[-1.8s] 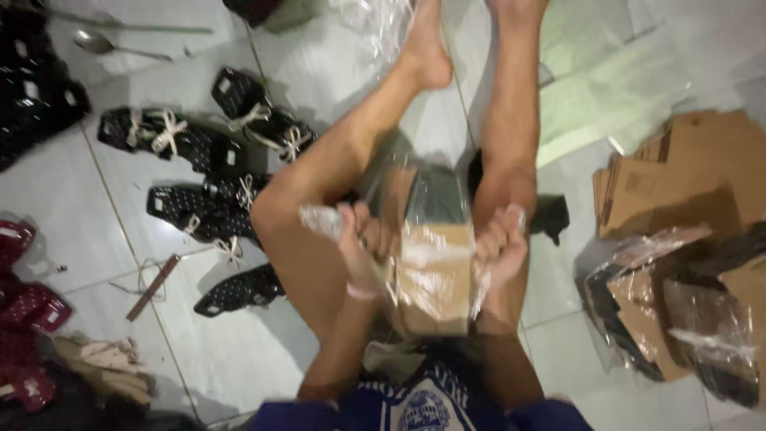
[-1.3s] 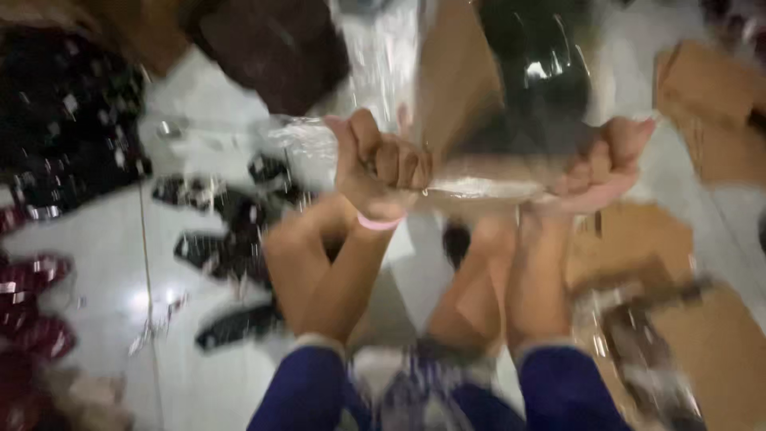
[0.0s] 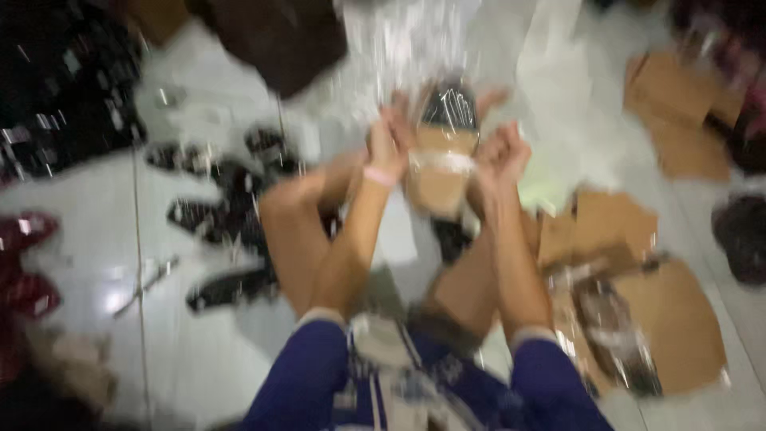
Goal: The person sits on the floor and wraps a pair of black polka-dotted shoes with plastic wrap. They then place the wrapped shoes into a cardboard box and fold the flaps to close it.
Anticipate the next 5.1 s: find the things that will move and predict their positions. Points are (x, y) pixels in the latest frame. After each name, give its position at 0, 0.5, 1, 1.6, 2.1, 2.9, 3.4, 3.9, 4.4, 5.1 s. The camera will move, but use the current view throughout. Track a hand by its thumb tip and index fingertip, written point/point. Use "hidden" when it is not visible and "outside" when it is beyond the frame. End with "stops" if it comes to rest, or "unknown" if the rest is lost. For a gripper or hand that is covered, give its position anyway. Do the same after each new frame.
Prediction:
plastic-wrapped shoes in cardboard sleeve: (443, 150) (423, 241) (470, 184) (432, 261) (415, 234) (402, 233) (414, 199) (418, 217) (420, 235) (416, 237)
left hand: (383, 131)/(392, 132) (365, 126)/(371, 144) (369, 154)/(374, 174) (374, 138)/(393, 144) (376, 157)/(386, 180) (424, 214)/(425, 208) (438, 226)/(440, 204) (437, 243)/(441, 223) (414, 245)/(415, 235) (411, 244)/(416, 217)
right hand: (512, 143)/(508, 152) (506, 140)/(502, 154) (539, 132)/(529, 146) (507, 154)/(503, 178) (483, 189)/(474, 215) (420, 235)/(421, 228) (429, 188)/(427, 198) (440, 217)/(442, 218) (422, 207)/(424, 216) (434, 233)/(430, 223)

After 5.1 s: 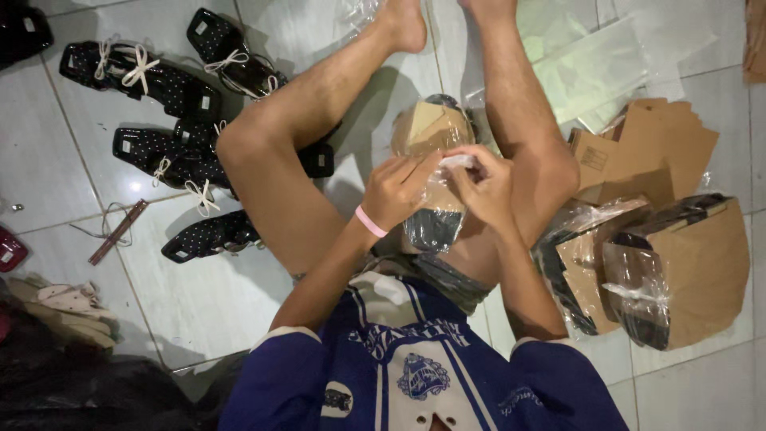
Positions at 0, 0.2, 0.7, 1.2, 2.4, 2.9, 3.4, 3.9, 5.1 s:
plastic-wrapped shoes in cardboard sleeve: (432, 174) (433, 173) (438, 176) (434, 174) (430, 180) (432, 171) (438, 167) (439, 153) (433, 158)
left hand: (426, 182)/(437, 151) (427, 185)/(434, 154) (436, 185)/(444, 159) (424, 184)/(438, 173) (416, 192)/(408, 184) (437, 165)/(401, 165) (413, 160)/(386, 162) (450, 151)/(432, 161) (437, 175)/(445, 160)
right hand: (456, 167)/(453, 153) (452, 159)/(451, 146) (453, 190)/(449, 167) (450, 179)/(447, 159) (447, 186)/(443, 193) (457, 190)/(461, 195) (469, 208)/(469, 212) (459, 170)/(460, 179) (469, 168)/(464, 181)

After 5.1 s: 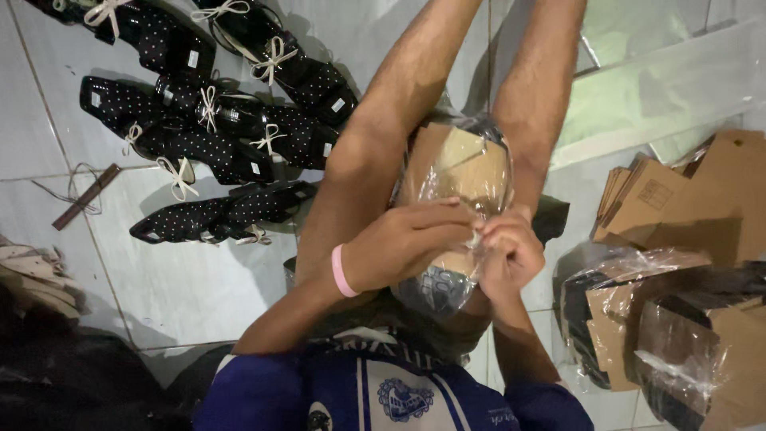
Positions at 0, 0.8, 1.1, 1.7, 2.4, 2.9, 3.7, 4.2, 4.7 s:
left hand: (453, 247)/(466, 233) (465, 243)/(454, 223) (471, 251)/(471, 236) (451, 242)/(467, 230) (449, 227)/(464, 217) (470, 217)/(478, 210) (469, 219)/(465, 211) (452, 243)/(457, 221) (439, 216)/(449, 202)
right hand: (496, 227)/(486, 240) (460, 228)/(473, 222) (475, 236)/(492, 221) (479, 206)/(484, 201) (458, 244)/(459, 230) (464, 226)/(492, 211) (478, 262)/(476, 250) (453, 250)/(474, 232) (458, 246)/(465, 233)

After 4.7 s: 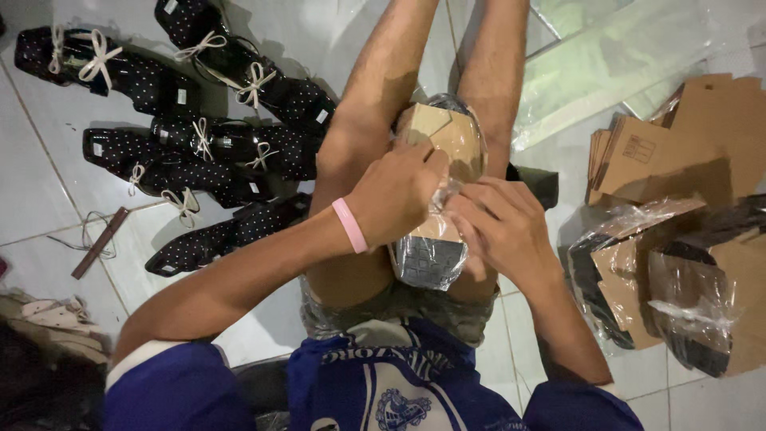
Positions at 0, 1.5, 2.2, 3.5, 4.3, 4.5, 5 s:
left hand: (426, 189)/(433, 172) (443, 180)/(440, 172) (442, 168)/(440, 164) (420, 190)/(426, 186) (411, 169)/(426, 161) (412, 169)/(429, 160) (426, 203)/(433, 193)
right hand: (450, 214)/(452, 198) (469, 219)/(475, 207) (443, 195)/(455, 180) (466, 231)/(469, 219) (432, 191)/(445, 186) (439, 199)/(448, 181) (447, 206)/(460, 194)

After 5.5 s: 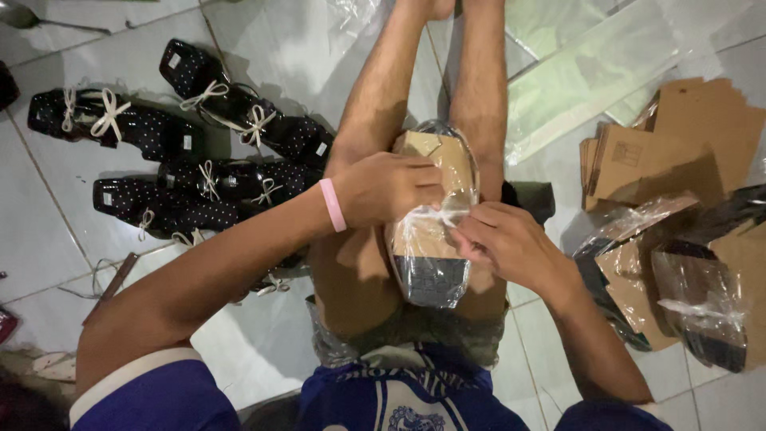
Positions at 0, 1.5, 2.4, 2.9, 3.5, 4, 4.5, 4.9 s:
left hand: (419, 208)/(431, 201) (416, 209)/(420, 202) (433, 205)/(436, 199) (433, 187)/(433, 184) (446, 230)/(451, 206) (443, 228)/(461, 211) (442, 247)/(462, 235) (457, 192)/(444, 180)
right hand: (455, 239)/(460, 234) (440, 216)/(449, 209) (436, 213)/(443, 207) (439, 208)/(441, 196) (450, 189)/(445, 185) (452, 171)/(448, 174) (448, 178)/(447, 183) (459, 172)/(454, 175)

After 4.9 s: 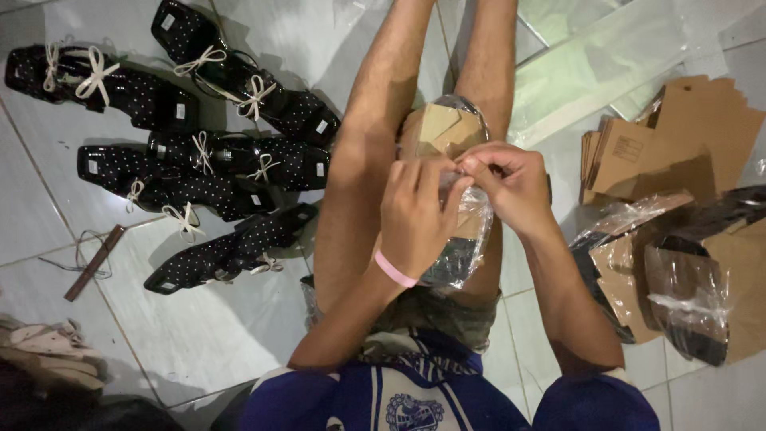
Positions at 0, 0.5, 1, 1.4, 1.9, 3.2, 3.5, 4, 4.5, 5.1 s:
plastic-wrapped shoes in cardboard sleeve: (446, 192) (445, 192) (441, 213) (443, 203) (438, 205) (450, 202) (448, 200) (456, 205) (367, 202) (419, 184)
left hand: (469, 185)/(456, 172) (465, 190)/(458, 189) (455, 218)/(433, 199) (452, 219)/(444, 218) (463, 253)/(448, 236) (451, 179)/(461, 173) (450, 172)/(456, 164) (443, 188)/(447, 157) (386, 218)/(317, 146) (382, 204)/(337, 149)
right hand: (469, 163)/(464, 166) (460, 153)/(458, 153) (451, 215)/(437, 199) (460, 183)/(457, 196) (451, 177)/(447, 192) (455, 195)/(464, 188) (452, 200)/(462, 194) (497, 206)/(504, 185) (423, 200)/(418, 170) (477, 171)/(488, 165)

